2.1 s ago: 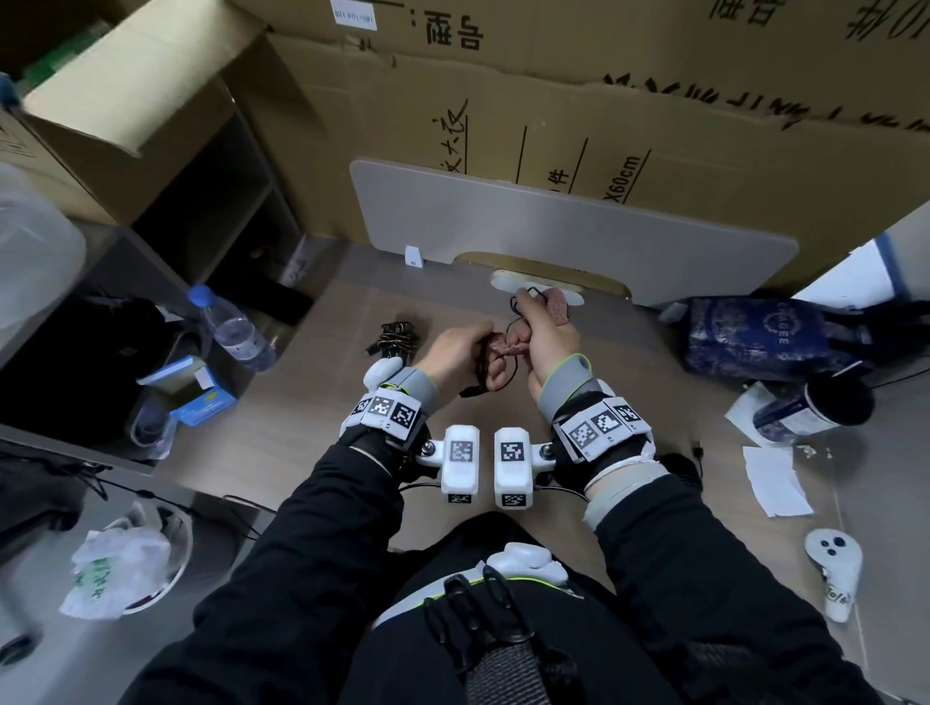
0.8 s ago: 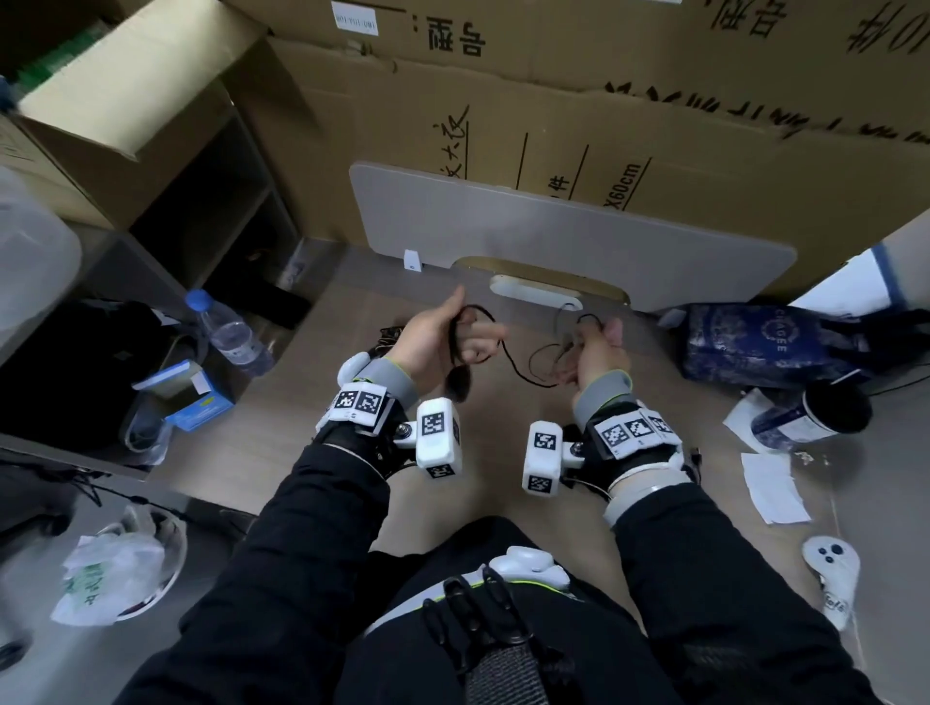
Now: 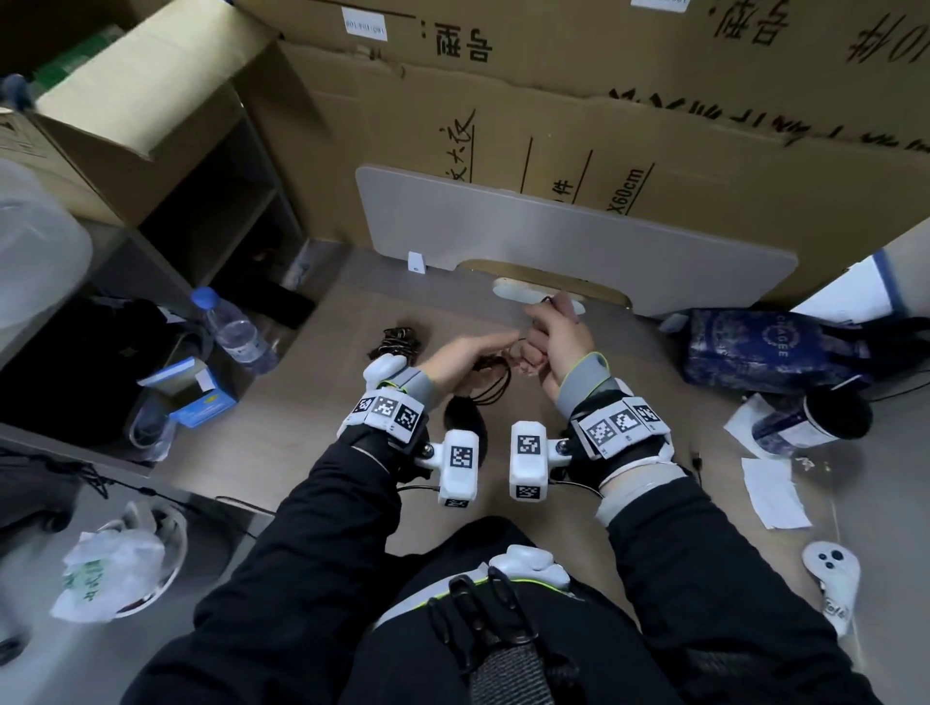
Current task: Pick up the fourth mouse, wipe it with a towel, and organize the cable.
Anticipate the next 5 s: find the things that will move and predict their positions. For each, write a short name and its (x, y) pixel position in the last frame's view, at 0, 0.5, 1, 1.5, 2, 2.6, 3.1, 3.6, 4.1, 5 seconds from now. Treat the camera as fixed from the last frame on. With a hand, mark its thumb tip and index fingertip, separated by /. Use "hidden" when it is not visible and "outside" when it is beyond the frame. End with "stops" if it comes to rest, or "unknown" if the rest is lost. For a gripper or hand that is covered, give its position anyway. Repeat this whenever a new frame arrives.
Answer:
plain black wired mouse: (464, 417) (427, 384) (455, 419) (442, 416) (475, 366) (468, 393) (463, 413) (429, 375) (439, 375) (485, 377)
small pink towel: (526, 358) (560, 398) (500, 362) (544, 377) (514, 392) (510, 383) (522, 376) (576, 389) (542, 388) (518, 369)
left hand: (518, 333)/(506, 368) (423, 303)/(438, 315) (486, 314)/(508, 368) (490, 340)/(468, 361) (466, 308)/(480, 308) (498, 322)/(503, 344) (515, 349)/(497, 368) (438, 293)/(440, 317) (420, 305)/(415, 321) (480, 319)/(495, 334)
right hand: (525, 314)/(544, 319) (569, 359)/(570, 357) (509, 304)/(524, 316) (563, 328)/(568, 343) (509, 344)/(520, 349) (529, 306)/(513, 313) (547, 294)/(545, 317) (604, 332)/(590, 344) (553, 327)/(559, 351) (539, 302)/(556, 334)

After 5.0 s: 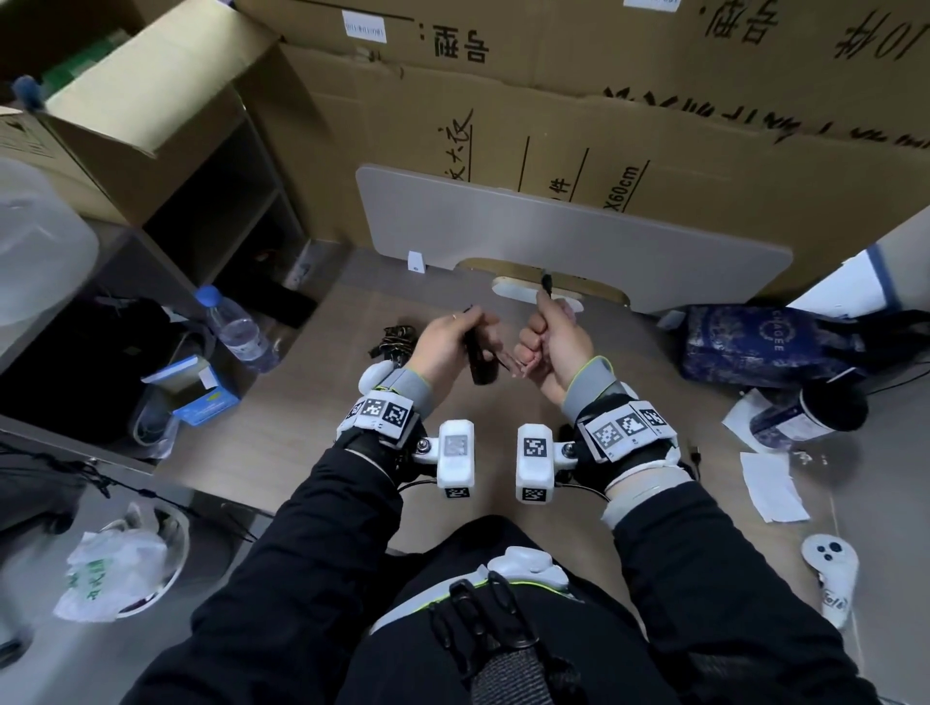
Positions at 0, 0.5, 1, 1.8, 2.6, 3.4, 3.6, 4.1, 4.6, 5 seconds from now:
plain black wired mouse: (484, 369) (507, 412) (497, 409) (462, 414) (436, 422) (452, 367) (465, 343) (486, 370) (510, 339) (503, 337)
small pink towel: (516, 360) (536, 324) (541, 323) (556, 351) (575, 335) (548, 374) (492, 419) stops
left hand: (479, 313)/(493, 327) (490, 328)/(526, 335) (535, 369)/(528, 355) (487, 342)/(465, 362) (477, 354)/(461, 358) (470, 291)/(452, 319) (471, 259)/(460, 291) (473, 260)/(492, 287) (492, 294)/(495, 321) (520, 361)/(502, 333)
right hand: (536, 295)/(553, 326) (555, 277)/(544, 305) (561, 272)/(550, 302) (605, 301)/(584, 335) (578, 317)/(583, 321) (548, 353)/(541, 347) (502, 351)/(496, 319) (490, 324)/(482, 323) (533, 296)/(532, 300) (543, 299)/(566, 271)

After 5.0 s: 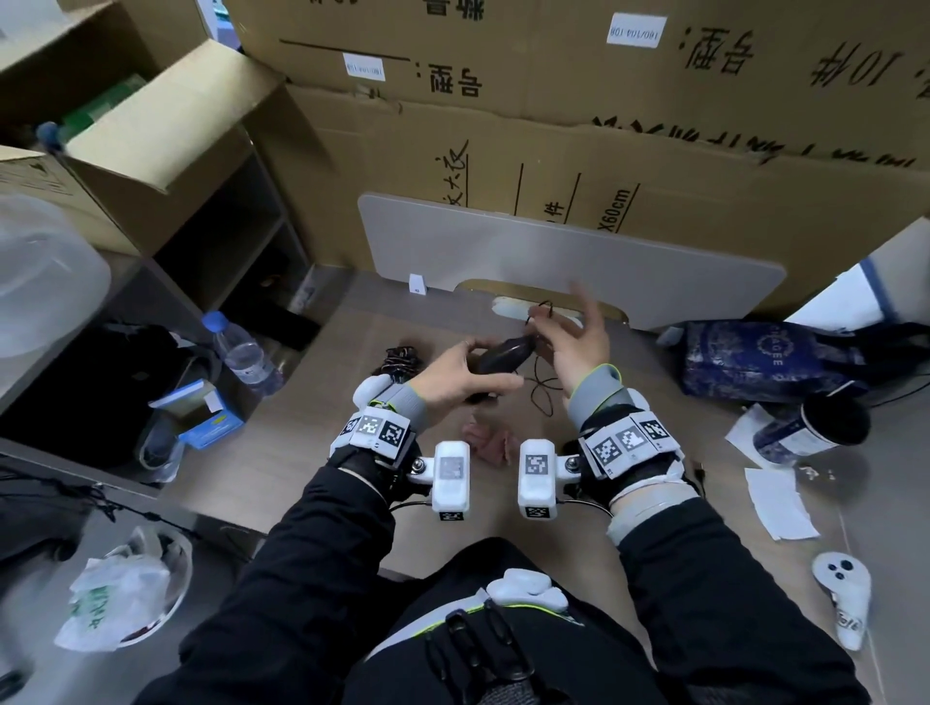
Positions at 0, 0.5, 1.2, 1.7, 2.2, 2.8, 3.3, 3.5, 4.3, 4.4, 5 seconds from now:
plain black wired mouse: (501, 358) (497, 348) (469, 346) (517, 379) (479, 331) (506, 316) (499, 352) (507, 344) (498, 367) (508, 361) (474, 318)
left hand: (518, 381)/(500, 353) (510, 378)/(504, 348) (499, 377)/(458, 340) (526, 385)/(524, 371) (496, 335)/(480, 315) (494, 298)/(502, 295) (503, 332)/(507, 329) (493, 309)/(506, 325) (502, 344)/(496, 357) (500, 326)/(508, 352) (470, 301)/(462, 305)
right hand: (539, 319)/(561, 292) (527, 348)/(514, 358) (501, 368)/(509, 381) (509, 336)/(527, 344) (498, 342)/(500, 361) (510, 339)/(504, 350) (510, 299)/(510, 313) (523, 318)/(524, 322) (502, 306)/(507, 328) (512, 309)/(517, 328) (481, 365)/(473, 374)

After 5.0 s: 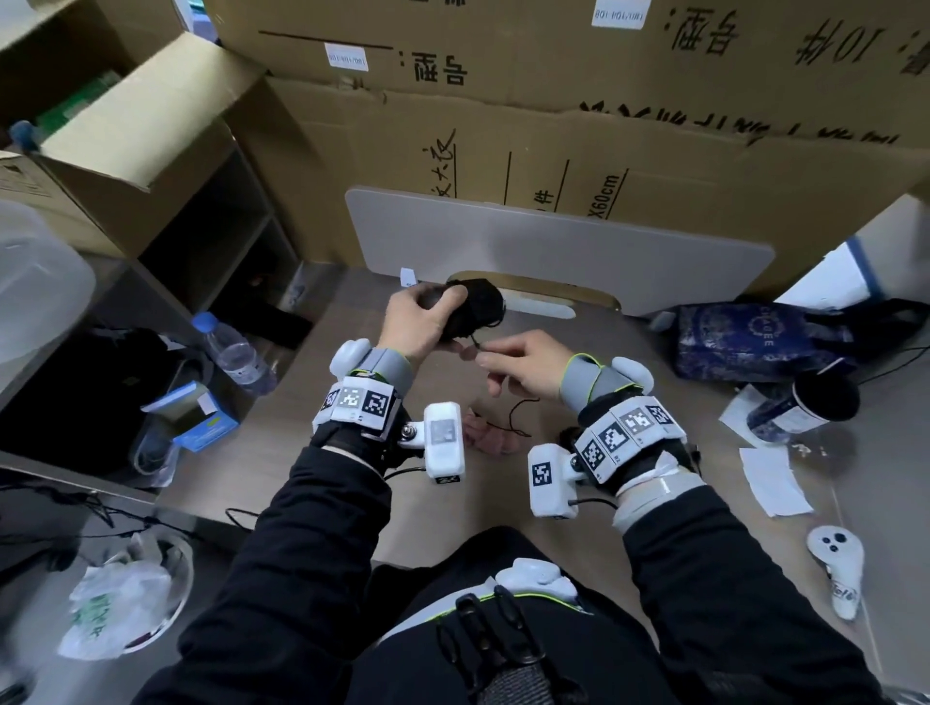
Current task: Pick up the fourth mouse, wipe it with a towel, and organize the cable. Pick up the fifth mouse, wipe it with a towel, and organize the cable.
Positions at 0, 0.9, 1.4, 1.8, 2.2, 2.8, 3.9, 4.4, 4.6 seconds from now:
plain black wired mouse: (468, 308) (461, 305) (503, 365) (485, 324) (528, 379) (524, 417) (533, 438) (539, 425) (539, 425)
small pink towel: (490, 435) (490, 435) (490, 435) (490, 435) (490, 435) (490, 435) (490, 435) (470, 429) (470, 424)
left hand: (463, 291)/(455, 296) (463, 289)/(449, 287) (496, 328)/(506, 345) (490, 313)/(484, 303) (543, 378)/(535, 356) (544, 396)/(525, 398) (502, 413)/(488, 412) (410, 379)/(379, 372) (417, 371)/(377, 366)
right hand: (477, 355)/(469, 365) (474, 350)/(467, 360) (505, 309)/(527, 325) (492, 361)/(488, 367) (537, 338)/(553, 356) (573, 397)/(574, 398) (551, 413)/(547, 408) (465, 432)/(462, 411) (480, 417)/(464, 409)

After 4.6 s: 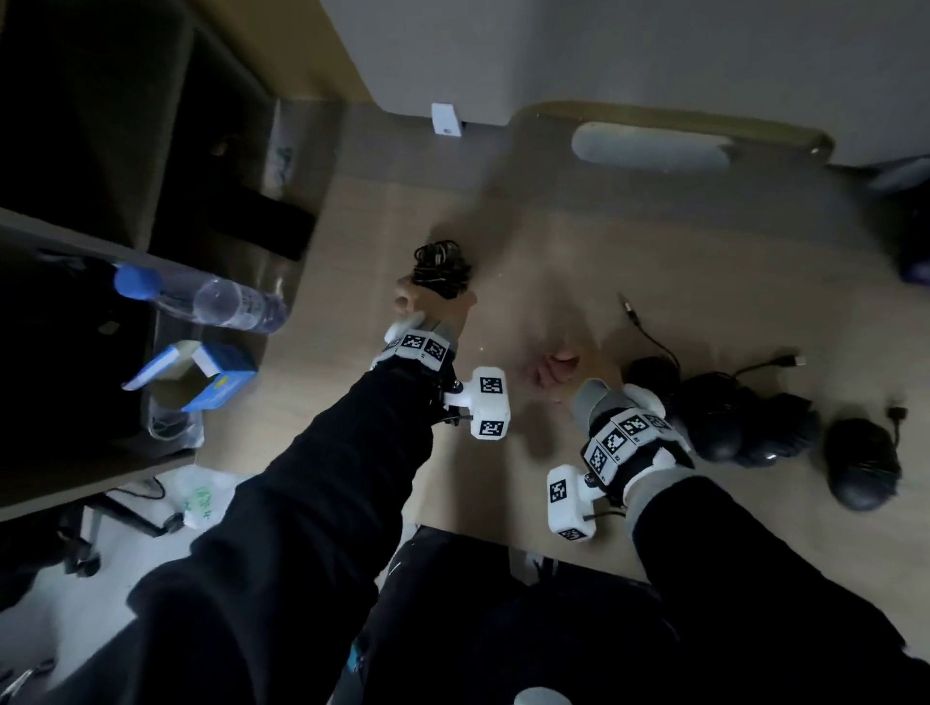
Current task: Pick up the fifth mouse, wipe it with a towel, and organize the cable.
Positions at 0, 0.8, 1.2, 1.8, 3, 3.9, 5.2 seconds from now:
small pink towel: (552, 371) (581, 406) (631, 494) (620, 402) (570, 318) (573, 376) (551, 393)
black and silver gaming mouse: (440, 279) (544, 398) (595, 507) (453, 465) (502, 395) (518, 407) (523, 269)
left hand: (473, 296)/(415, 287) (556, 394)/(521, 381) (611, 489)/(560, 418) (500, 432)/(489, 398) (513, 270)/(568, 320) (537, 316)/(565, 342) (555, 250)/(569, 270)
right hand: (568, 369)/(547, 366) (592, 376)/(592, 421) (577, 476)/(593, 457) (635, 346)/(620, 381) (526, 327)/(555, 264) (543, 384)/(559, 339) (516, 448)/(557, 419)

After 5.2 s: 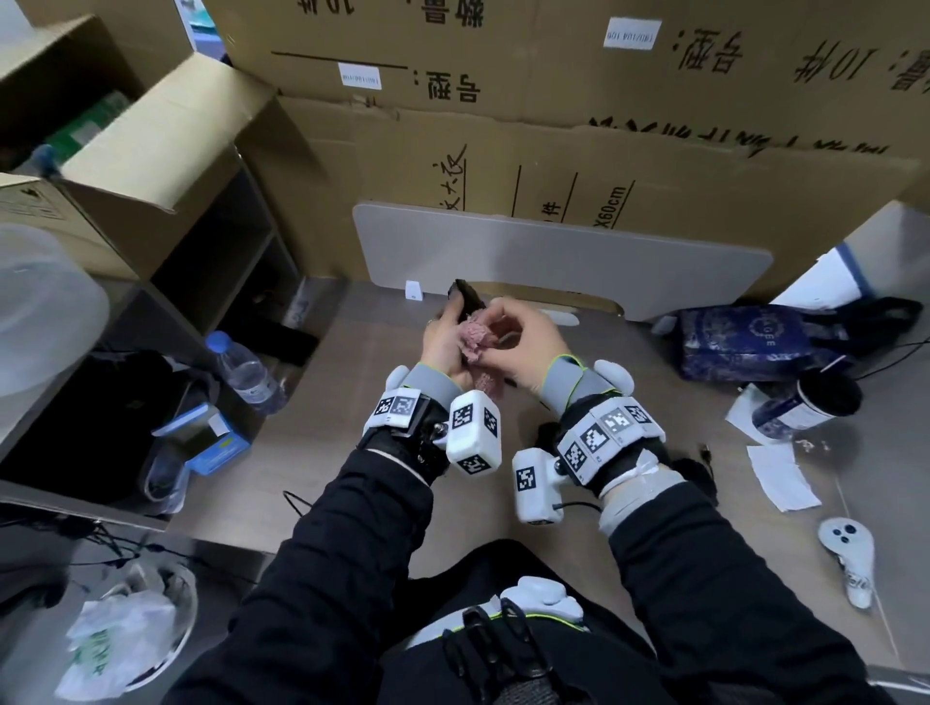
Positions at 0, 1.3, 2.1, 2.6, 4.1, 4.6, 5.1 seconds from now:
small pink towel: (480, 343) (530, 330) (508, 324) (510, 300) (490, 333) (514, 327) (498, 340)
black and silver gaming mouse: (465, 302) (494, 336) (488, 356) (485, 331) (460, 331) (480, 330) (470, 323)
left hand: (478, 289)/(487, 324) (481, 300)/(509, 312) (479, 294)/(501, 328) (467, 259)/(487, 303) (434, 285)/(468, 308) (457, 283)/(488, 306) (449, 280)/(486, 309)
right hand: (465, 353)/(481, 331) (526, 296)/(529, 286) (490, 294)/(492, 290) (502, 281)/(502, 276) (481, 344)/(479, 318) (512, 320)/(526, 317) (481, 341)/(503, 330)

